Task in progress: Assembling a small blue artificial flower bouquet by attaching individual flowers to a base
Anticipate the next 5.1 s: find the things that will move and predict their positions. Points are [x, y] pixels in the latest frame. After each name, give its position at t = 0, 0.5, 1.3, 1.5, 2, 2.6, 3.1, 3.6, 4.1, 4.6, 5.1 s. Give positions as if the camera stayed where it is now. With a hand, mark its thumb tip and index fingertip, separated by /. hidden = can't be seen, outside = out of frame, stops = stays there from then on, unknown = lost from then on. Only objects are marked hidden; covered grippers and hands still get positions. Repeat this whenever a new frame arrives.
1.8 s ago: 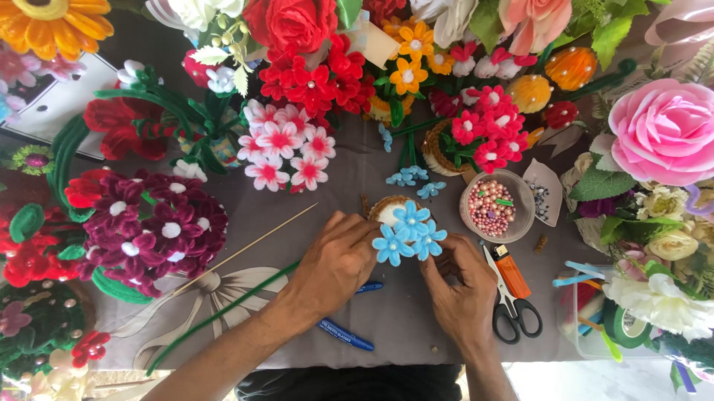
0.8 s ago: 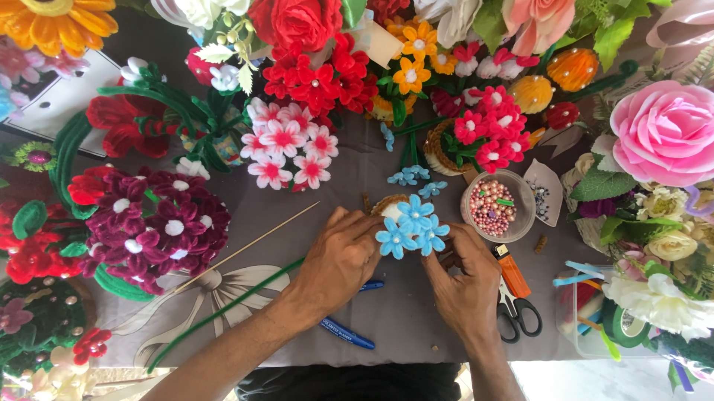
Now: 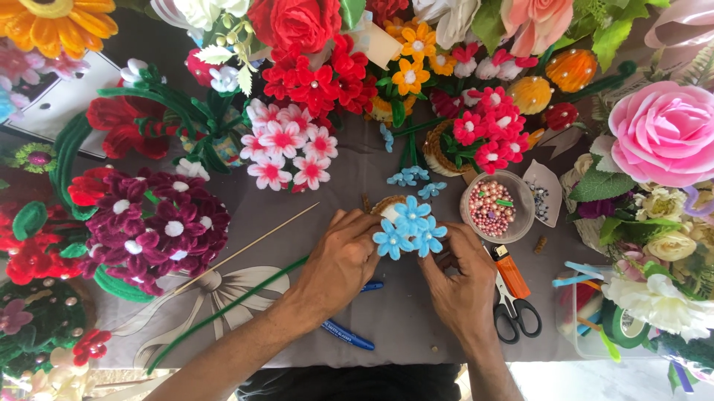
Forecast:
left hand: [385, 240]/[388, 243] [383, 242]/[382, 243] [389, 238]/[383, 244] [389, 240]/[388, 241] [392, 241]/[390, 246] [388, 240]/[381, 249] [387, 235]/[383, 248] [388, 234]/[375, 254] [384, 231]/[374, 254] [381, 222]/[390, 231] [394, 234]/[381, 256]
right hand: [423, 245]/[423, 233] [421, 243]/[423, 235] [418, 237]/[421, 232] [419, 229]/[415, 224] [410, 227]/[410, 234] [417, 233]/[415, 238] stops

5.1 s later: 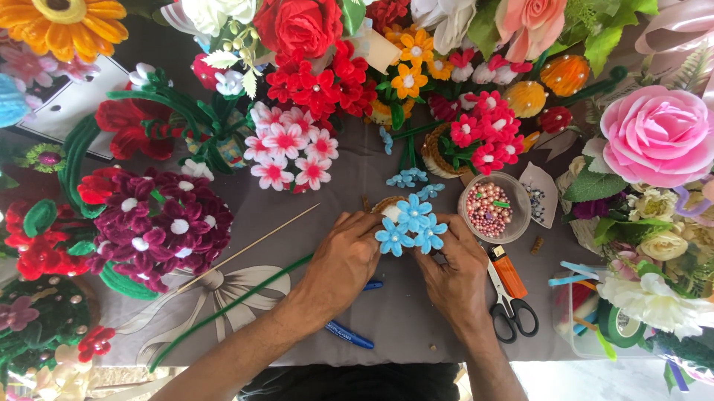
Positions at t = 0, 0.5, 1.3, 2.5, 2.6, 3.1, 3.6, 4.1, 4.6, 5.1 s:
small woven pot with blue flowers: [403, 222] [403, 221] [404, 222] [404, 223] [405, 223] [406, 222] [404, 221] [401, 221] [399, 230] [354, 245]
left hand: [393, 233]/[380, 255] [391, 229]/[383, 253] [392, 235]/[389, 245] [387, 241]/[394, 237] [387, 242]/[395, 239] [389, 239]/[395, 238] [388, 240]/[391, 236] [407, 263]/[366, 184] [401, 266]/[376, 195] [353, 277]/[335, 213]
right hand: [413, 233]/[411, 230] [413, 235]/[413, 231] [412, 235]/[412, 230] [415, 233]/[413, 228] [416, 233]/[414, 226] [418, 233]/[416, 227] [417, 233]/[415, 230] [424, 255]/[431, 209] [396, 267]/[407, 240] [406, 234]/[414, 194]

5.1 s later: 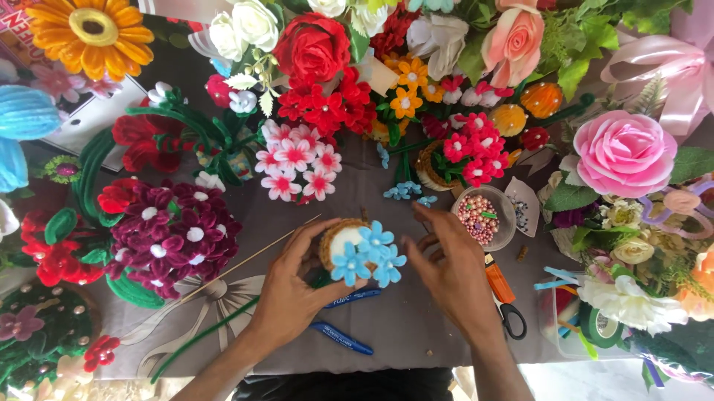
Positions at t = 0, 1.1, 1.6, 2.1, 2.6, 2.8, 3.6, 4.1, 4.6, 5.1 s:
small woven pot with blue flowers: [358, 252] [346, 257] [367, 242] [378, 238] [399, 230] [399, 229] [385, 242] [397, 231] [386, 223] [389, 223]
blue pipe-cleaner flower with green stem: [408, 186] [401, 264] [427, 261] [455, 256] [485, 252] [487, 261] [479, 248] [489, 250] [477, 260] [425, 274]
left hand: [357, 282]/[339, 223] [351, 288]/[339, 220] [367, 271]/[358, 206] [378, 270]/[366, 198] [403, 262]/[392, 193] [405, 263]/[392, 195] [396, 271]/[394, 204] [396, 262]/[385, 196] [397, 258]/[380, 202] [393, 259]/[377, 203]
right hand: [405, 242]/[411, 205] [405, 286]/[410, 279] [419, 263]/[414, 246] [433, 276]/[434, 271] [457, 279]/[458, 274] [456, 279]/[459, 273] [429, 252]/[429, 241] [441, 256]/[446, 245] [429, 255]/[432, 254] [401, 251]/[412, 269]

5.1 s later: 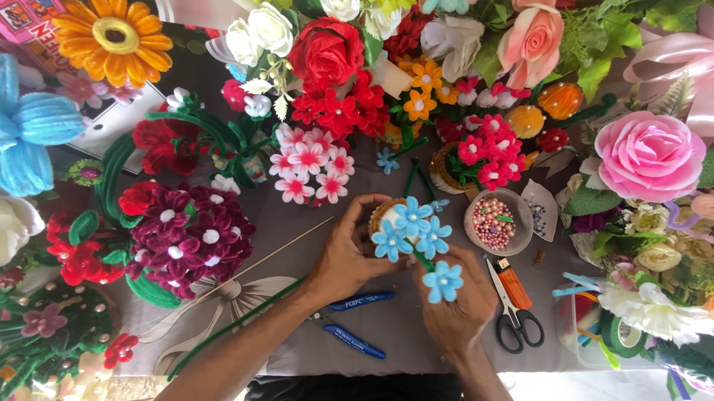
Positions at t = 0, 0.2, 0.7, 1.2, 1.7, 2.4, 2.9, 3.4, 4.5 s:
blue pipe-cleaner flower with green stem: [442, 280] [436, 276] [431, 270] [429, 270] [491, 291] [493, 282] [494, 276] [439, 273] [434, 270]
right hand: [416, 256]/[428, 274] [416, 255]/[423, 258] [411, 255]/[419, 242] [408, 254]/[417, 244] [450, 277]/[456, 275] [438, 274]/[440, 270] [441, 275]/[449, 264] [417, 261]/[424, 262] [413, 257]/[419, 261]

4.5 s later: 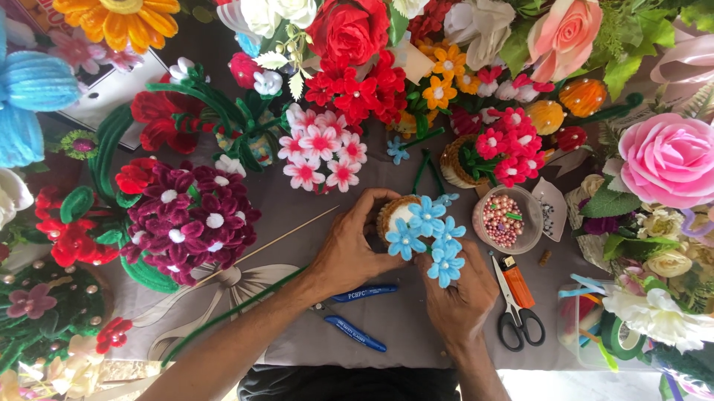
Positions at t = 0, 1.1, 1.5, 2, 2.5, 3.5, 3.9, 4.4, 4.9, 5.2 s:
blue pipe-cleaner flower with green stem: [445, 266] [436, 261] [434, 257] [430, 253] [426, 254] [425, 245] stops
left hand: [410, 258]/[399, 202] [413, 259]/[399, 203] [410, 257]/[397, 202] [410, 254]/[396, 201] [412, 256]/[397, 202] [413, 252]/[394, 200] [413, 251]/[393, 198] [413, 251]/[403, 187] stops
right hand: [424, 251]/[430, 256] [418, 250]/[424, 248] [415, 249]/[421, 244] [417, 247]/[421, 242] [416, 249]/[422, 242] [422, 248]/[431, 258] [417, 241]/[425, 249] [413, 242]/[421, 234] stops

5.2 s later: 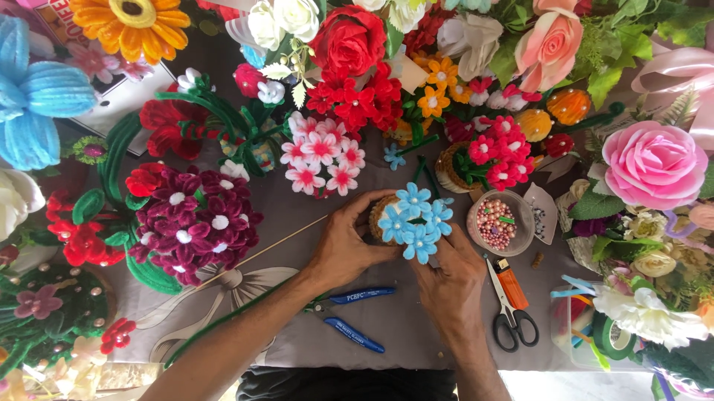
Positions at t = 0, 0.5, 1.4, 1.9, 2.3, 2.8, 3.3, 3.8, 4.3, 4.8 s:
small woven pot with blue flowers: [408, 218] [407, 219] [407, 220] [410, 220] [413, 225] [411, 222] [411, 223] [412, 227] [409, 221] [394, 223]
blue pipe-cleaner flower with green stem: [419, 243] [417, 242] [414, 241] [416, 241] [425, 246] [423, 242] [425, 245] [412, 252] [392, 233] [371, 232]
left hand: [407, 249]/[401, 196] [407, 251]/[400, 196] [405, 253]/[398, 196] [407, 252]/[401, 196] [412, 255]/[405, 201] [410, 255]/[405, 201] [410, 256]/[402, 198] [413, 259]/[408, 193] [404, 258]/[404, 205] [419, 263]/[419, 217]
right hand: [411, 244]/[415, 237] [413, 242]/[419, 248] [406, 240]/[409, 237] [406, 243]/[412, 235] [416, 250]/[419, 244] [413, 248]/[419, 252] [416, 248]/[423, 251] [439, 249]/[449, 225] [416, 262]/[435, 211] [401, 266]/[430, 216]

